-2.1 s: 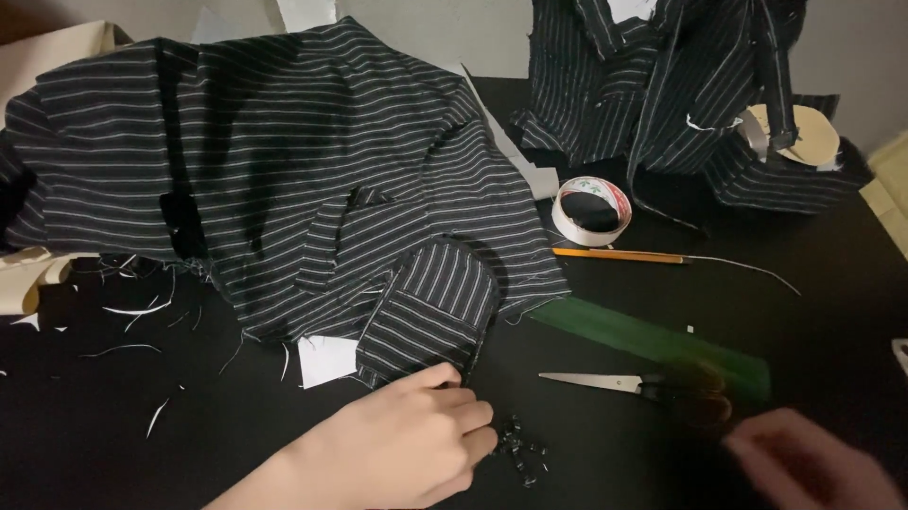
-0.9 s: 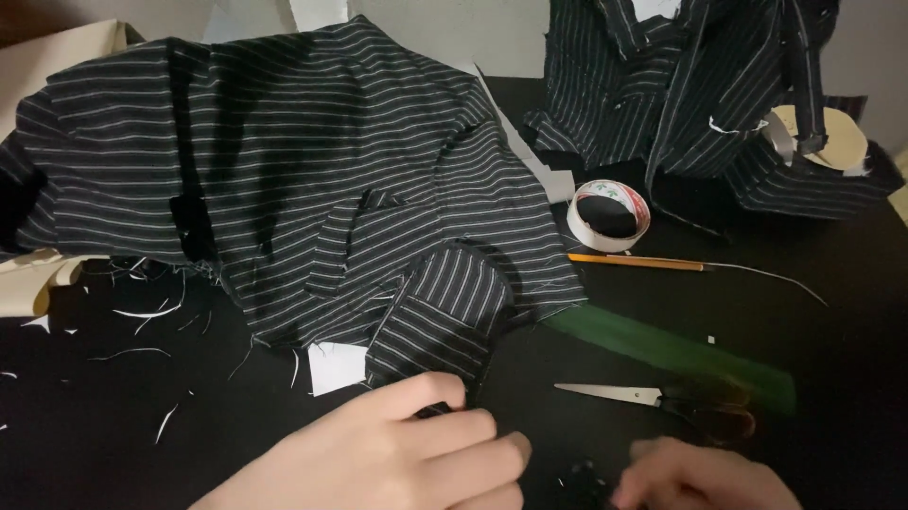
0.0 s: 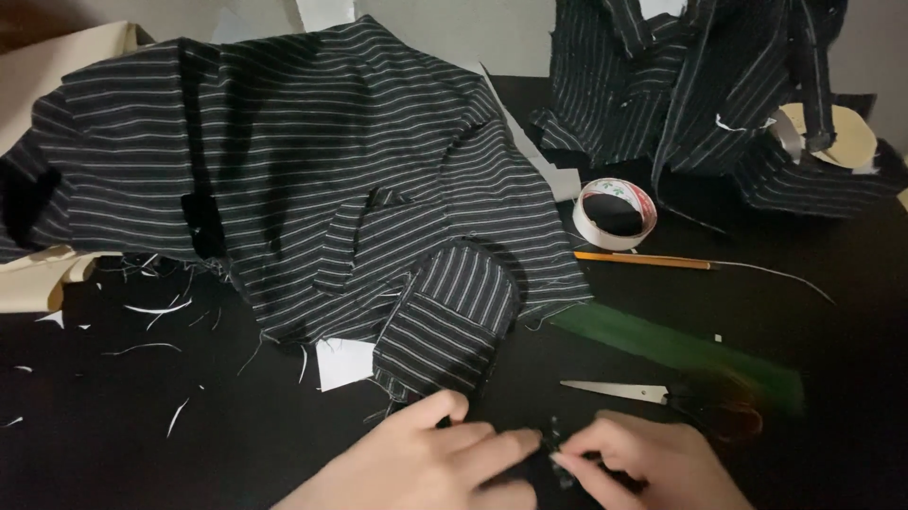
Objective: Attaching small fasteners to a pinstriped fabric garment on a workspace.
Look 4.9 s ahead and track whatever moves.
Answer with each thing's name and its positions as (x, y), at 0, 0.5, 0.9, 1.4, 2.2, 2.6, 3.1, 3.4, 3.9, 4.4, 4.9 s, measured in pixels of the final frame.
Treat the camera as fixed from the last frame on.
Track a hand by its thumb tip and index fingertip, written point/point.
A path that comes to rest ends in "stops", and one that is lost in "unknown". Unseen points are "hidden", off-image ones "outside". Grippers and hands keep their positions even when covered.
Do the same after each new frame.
sewing needle with black thread: hidden (579, 448) (579, 447) (589, 449) (596, 446) (599, 440) (608, 443) (614, 439) (632, 440) (674, 427) hidden
left hand: (510, 468)/(512, 484) (519, 466)/(502, 471) (525, 464)/(513, 465) (524, 472)/(500, 480) (502, 476)/(480, 482) (505, 481)/(467, 497) (524, 478)/(504, 481) (526, 479)/(518, 480) (543, 483)/(544, 471) (537, 465)/(551, 454) (526, 454)/(546, 444)
right hand: (563, 460)/(568, 469) (549, 451)/(545, 438) (553, 443)/(548, 452) (571, 452)/(572, 462) (588, 452)/(583, 457) (590, 443)/(585, 451) (599, 446)/(594, 453) (605, 444)/(602, 448) (621, 447)/(617, 445) (661, 444)/(660, 431) (729, 437)/(724, 416)

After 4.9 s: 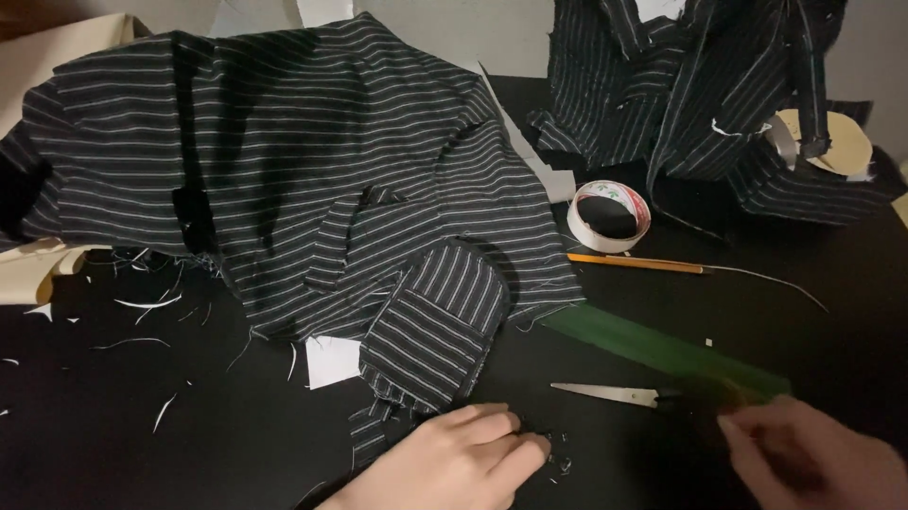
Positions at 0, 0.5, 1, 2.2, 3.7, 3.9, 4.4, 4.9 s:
sewing needle with black thread: hidden hidden hidden (712, 418) (582, 428) (563, 425) (544, 421) (558, 418)
left hand: (515, 456)/(535, 446) (510, 461)/(536, 445) (522, 469)/(568, 446) (506, 419)/(560, 392) (522, 426)/(535, 382) (531, 439)/(535, 378) (543, 444)/(541, 373) (543, 435)/(535, 373)
right hand: (720, 442)/(715, 420) (786, 434)/(773, 447) (724, 439)/(696, 421) (687, 438)/(678, 414) (616, 428)/(586, 416) (590, 420)/(576, 423) (569, 420)/(562, 439) (575, 405)/(564, 425)

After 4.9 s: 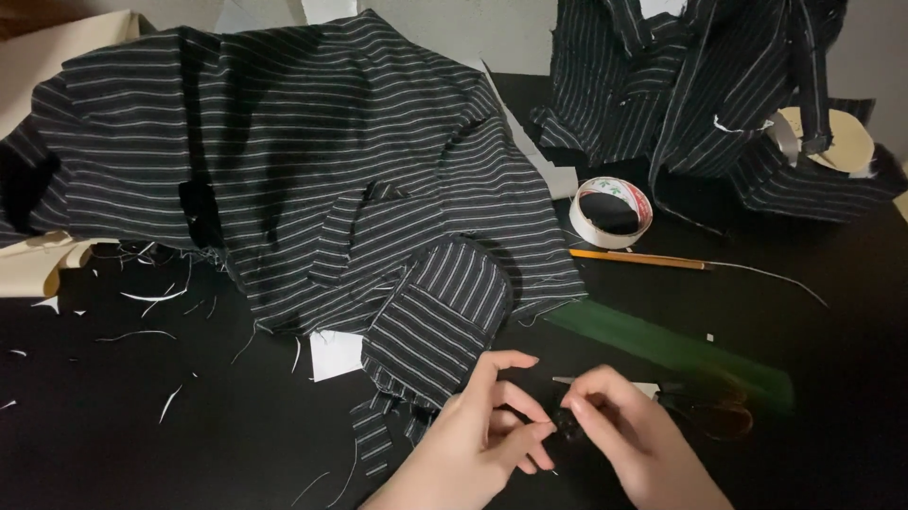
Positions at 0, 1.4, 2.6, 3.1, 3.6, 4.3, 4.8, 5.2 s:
sewing needle with black thread: (562, 412) (644, 379) hidden hidden (590, 455) (673, 388) (708, 384) (713, 383)
cluster of small black fasteners: (565, 425) (565, 425) (557, 444) (553, 441) (561, 440) (548, 447) stops
left hand: (548, 427)/(540, 367) (508, 456)/(497, 465) (525, 482)/(521, 445) (517, 469)/(541, 434) (514, 467)/(539, 437) (481, 462)/(496, 451) (485, 484)/(477, 479) (486, 490)/(482, 480)
right hand: (579, 399)/(568, 419) (651, 384)/(645, 388) (573, 471)/(586, 479) (573, 453)/(593, 472) (595, 459)/(601, 460) (684, 399)/(690, 391) (724, 404)/(728, 390) (731, 404)/(738, 393)

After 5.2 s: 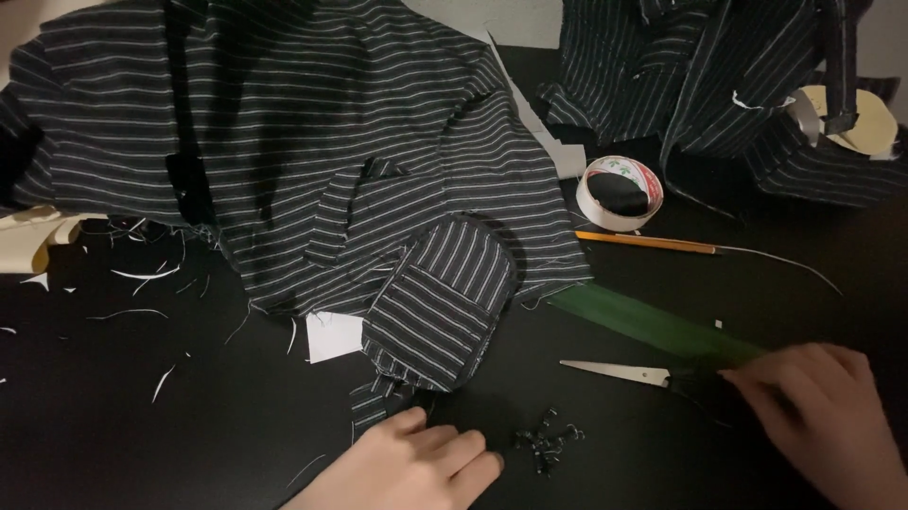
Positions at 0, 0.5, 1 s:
left hand: (485, 478)/(481, 467) (481, 479)/(504, 442) (470, 461)/(538, 432)

